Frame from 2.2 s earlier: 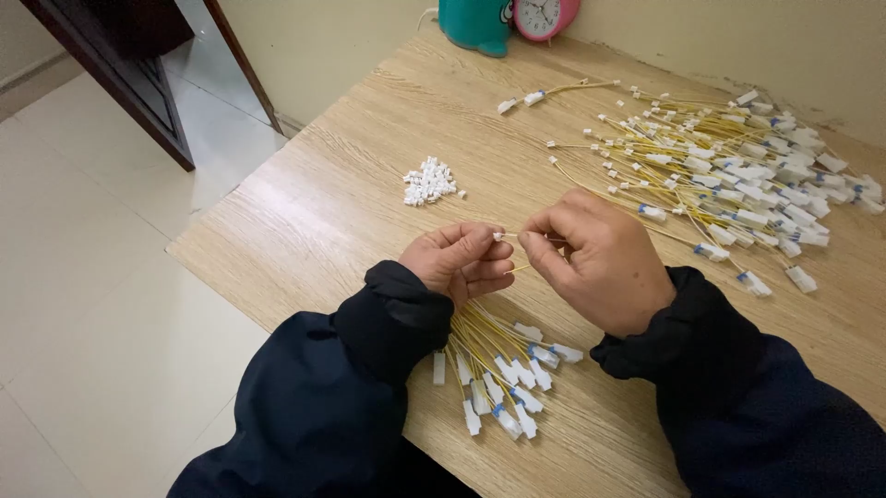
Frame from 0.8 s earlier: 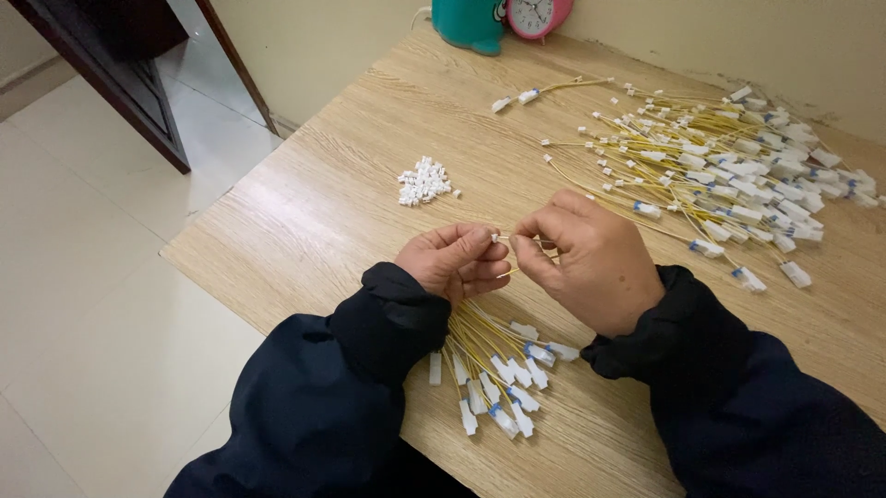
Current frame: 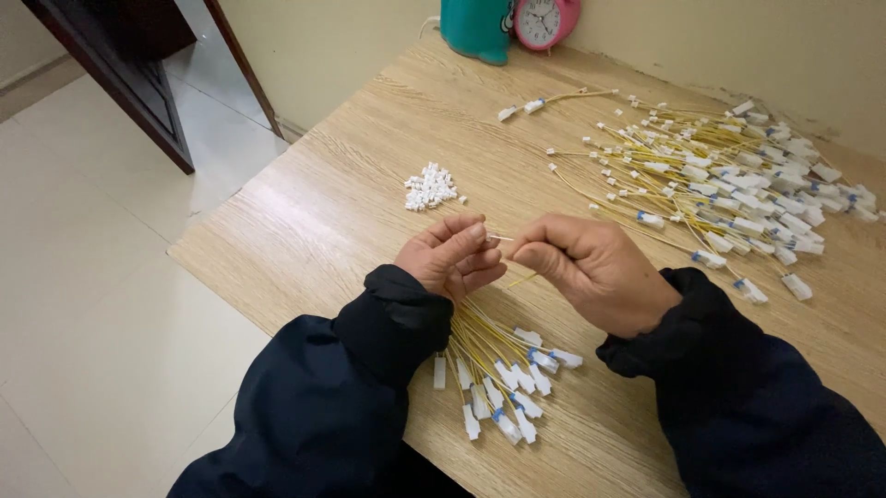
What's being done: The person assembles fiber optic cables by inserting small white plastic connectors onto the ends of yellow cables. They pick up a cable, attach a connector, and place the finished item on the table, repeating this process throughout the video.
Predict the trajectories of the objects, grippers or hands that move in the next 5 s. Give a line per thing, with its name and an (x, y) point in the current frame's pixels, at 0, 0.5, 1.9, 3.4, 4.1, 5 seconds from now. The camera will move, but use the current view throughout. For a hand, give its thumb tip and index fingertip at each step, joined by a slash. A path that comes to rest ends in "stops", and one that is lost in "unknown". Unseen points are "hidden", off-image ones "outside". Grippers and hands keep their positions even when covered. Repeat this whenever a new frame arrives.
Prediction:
yellow cable with white plug: (537, 260) (540, 241) (535, 242) (535, 235) (559, 236) (580, 280)
small white connector: (486, 234) (486, 232) (493, 238) (493, 235) (508, 219) (548, 211)
left hand: (480, 229)/(480, 223) (477, 228)/(477, 219) (483, 230)/(484, 224) (483, 229)/(482, 222) (479, 224)/(474, 212) (464, 376)/(443, 338)
right hand: (519, 241)/(506, 257) (508, 249)/(510, 247) (515, 237)/(520, 245) (514, 235)/(516, 236) (527, 224)/(535, 223) (564, 233)/(562, 223)

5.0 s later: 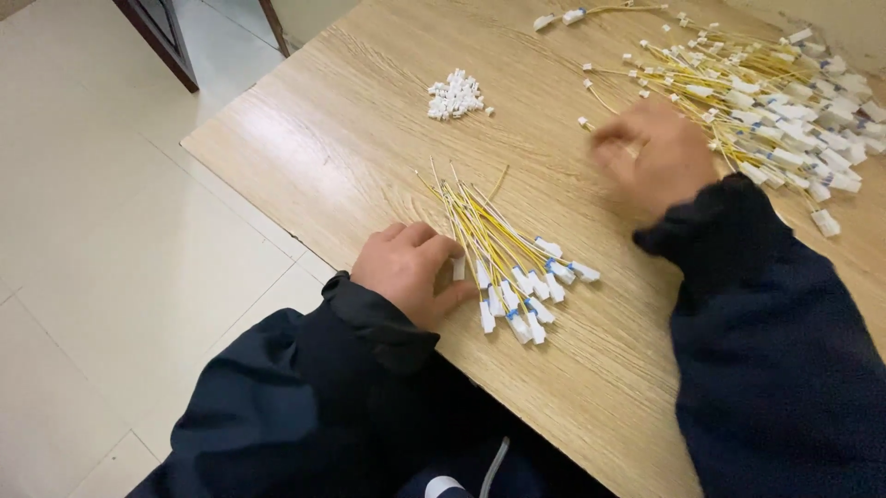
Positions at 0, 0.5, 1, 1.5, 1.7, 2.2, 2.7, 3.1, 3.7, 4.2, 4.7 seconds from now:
yellow cable with white plug: (507, 223) (511, 222) (522, 211) (575, 127) (544, 166) (536, 204) (547, 184) (555, 173) (592, 134) (591, 138) (579, 155)
left hand: (477, 290)/(459, 252) (541, 332)/(538, 242) (521, 325)/(504, 247) (512, 260)/(492, 202) (532, 173)/(519, 133) (555, 207)/(547, 213) (462, 192)/(460, 194) (500, 175)/(503, 145) (491, 120)/(486, 107) (496, 103)/(498, 87) (499, 148)/(499, 125)
right hand: (593, 153)/(593, 142) (544, 250)/(549, 241) (574, 217)/(583, 216) (654, 152)/(656, 122) (618, 179)/(625, 138) (593, 214)/(582, 180) (640, 191)/(631, 147) (515, 166)/(513, 175) (566, 122)/(561, 139) (561, 135)/(558, 137) (543, 155)/(539, 158)

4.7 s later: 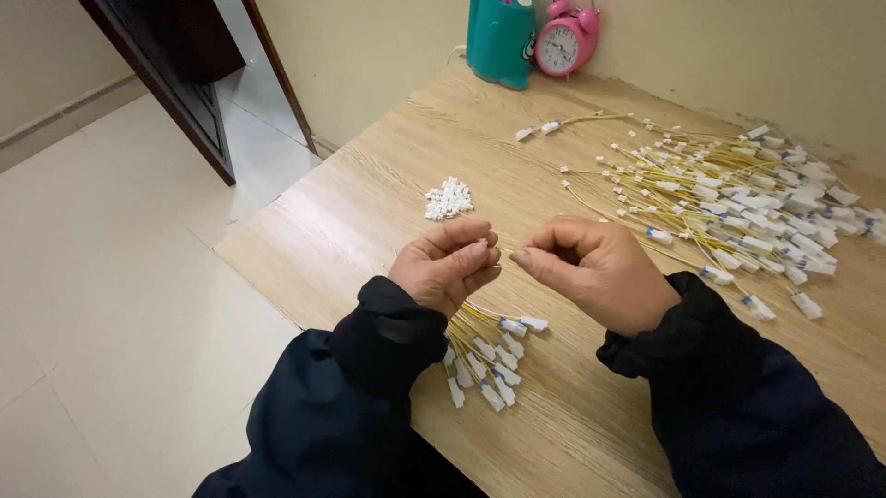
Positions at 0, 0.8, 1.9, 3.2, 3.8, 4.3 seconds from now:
small white connector: hidden (482, 248) (489, 247) (493, 253) (498, 258) (500, 262)
left hand: (485, 249)/(486, 227) (476, 242)/(491, 241) (482, 247)/(494, 236) (486, 252)/(491, 242) (489, 255)/(496, 247) (491, 257)/(492, 240)

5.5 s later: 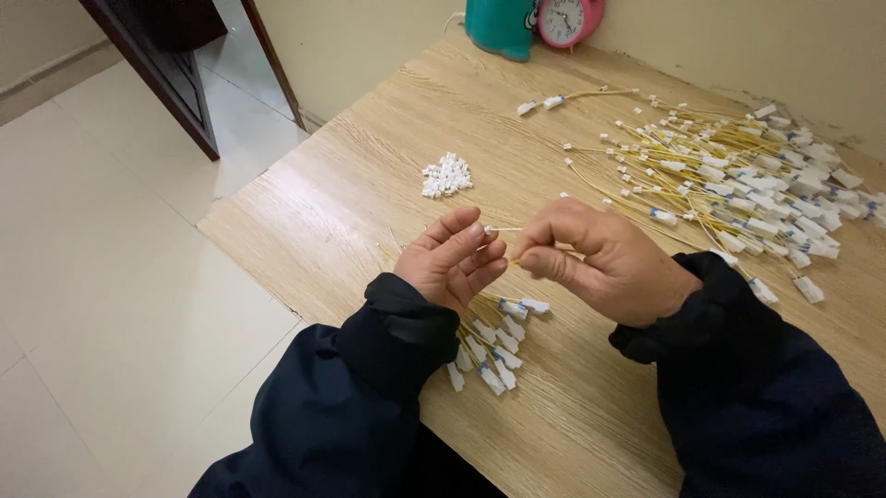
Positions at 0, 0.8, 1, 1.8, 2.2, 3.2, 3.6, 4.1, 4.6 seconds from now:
yellow cable with white plug: (550, 245) (548, 237) (548, 239) (551, 242) (552, 242) (575, 229) stops
small white connector: (489, 230) (501, 236) (501, 237) (505, 239) (508, 238) (524, 219) stops
yellow cable with white plug: hidden hidden hidden hidden hidden (513, 284) (568, 232) (552, 262) (553, 247)
left hand: (481, 230)/(475, 215) (490, 238)/(487, 223) (491, 239)/(488, 224) (498, 240)/(490, 227) (501, 239)/(494, 228) (499, 293)/(495, 279) (485, 258)/(478, 236) (577, 275)/(562, 254) (491, 242)/(490, 245)
right hand: (523, 260)/(521, 265) (522, 243)/(531, 248) (523, 243)/(535, 252) (522, 244)/(539, 254) (518, 238)/(529, 252) (553, 293)/(560, 278) (636, 239)/(638, 243) (611, 262)/(610, 264) (632, 260)/(633, 261)

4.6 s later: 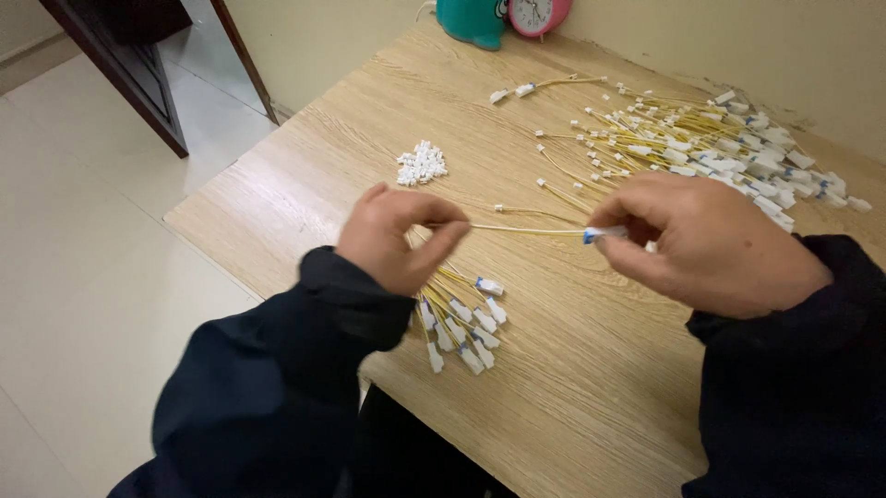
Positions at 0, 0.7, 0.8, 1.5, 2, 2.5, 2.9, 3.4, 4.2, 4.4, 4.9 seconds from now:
yellow cable with white plug: (526, 230) (528, 238) (528, 237) (536, 239) (564, 197) (523, 225) (536, 222) (530, 223) (535, 226) stops
small white connector: hidden hidden hidden hidden hidden (470, 203) (482, 210) (482, 213) (484, 218) stops
left hand: (466, 227)/(465, 230) (485, 237)/(484, 231) (487, 239)/(485, 228) (426, 173)/(428, 163) (455, 172)/(448, 170) (464, 196)/(477, 185) (471, 201)/(485, 199) (471, 204)/(485, 206) (473, 209)/(487, 209) stops
right hand: (602, 240)/(603, 242) (496, 236)/(493, 240) (494, 233)/(493, 239) (518, 237)/(522, 243) (541, 196)/(542, 198) (503, 225)/(503, 228) (515, 214)/(516, 219) (511, 209)/(507, 218) (508, 213)/(511, 226) (509, 214)/(517, 228) (508, 220)/(509, 223)

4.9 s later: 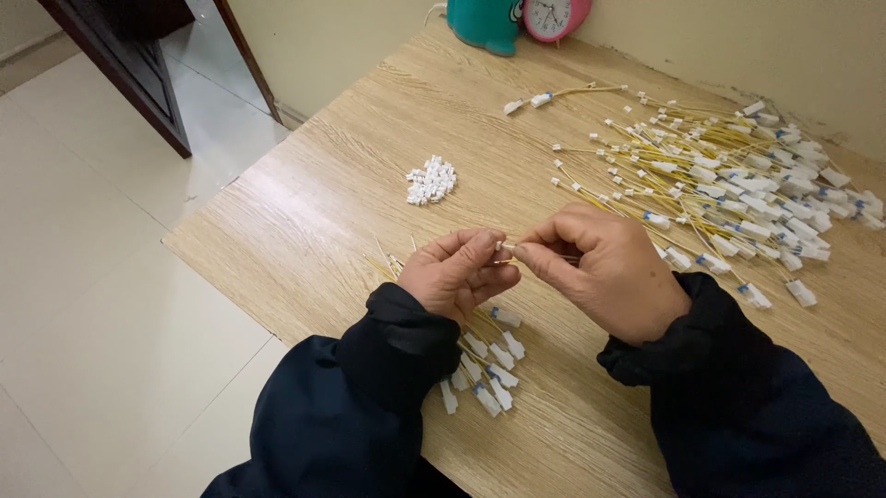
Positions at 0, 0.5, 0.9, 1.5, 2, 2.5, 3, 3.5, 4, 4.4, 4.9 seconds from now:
yellow cable with white plug: (556, 256) (552, 252) (555, 251) (547, 255) (537, 250) (539, 241) (541, 247) (542, 246) (543, 249) (543, 249) (595, 206)
small white connector: (501, 246) (498, 243) (499, 243) (497, 246) (481, 236) (488, 241) (490, 242) (491, 242) (493, 243) (496, 239) (548, 183)
left hand: (490, 233)/(499, 235) (489, 233)/(489, 221) (491, 235)/(484, 222) (491, 237)/(487, 226) (475, 231)/(470, 222) (479, 234)/(477, 222) (484, 236)/(480, 228) (484, 237)/(480, 229) (487, 238)/(484, 230) (487, 237)/(484, 231) (449, 283)/(455, 262)
right hand: (525, 249)/(526, 253) (523, 243)/(523, 252) (520, 246)/(527, 253) (512, 242)/(514, 249) (508, 285)/(498, 263) (515, 248)/(515, 250) (515, 247)/(521, 256) (518, 245)/(528, 256) (509, 250)/(524, 258) (508, 245)/(521, 253) (600, 197)/(599, 193)

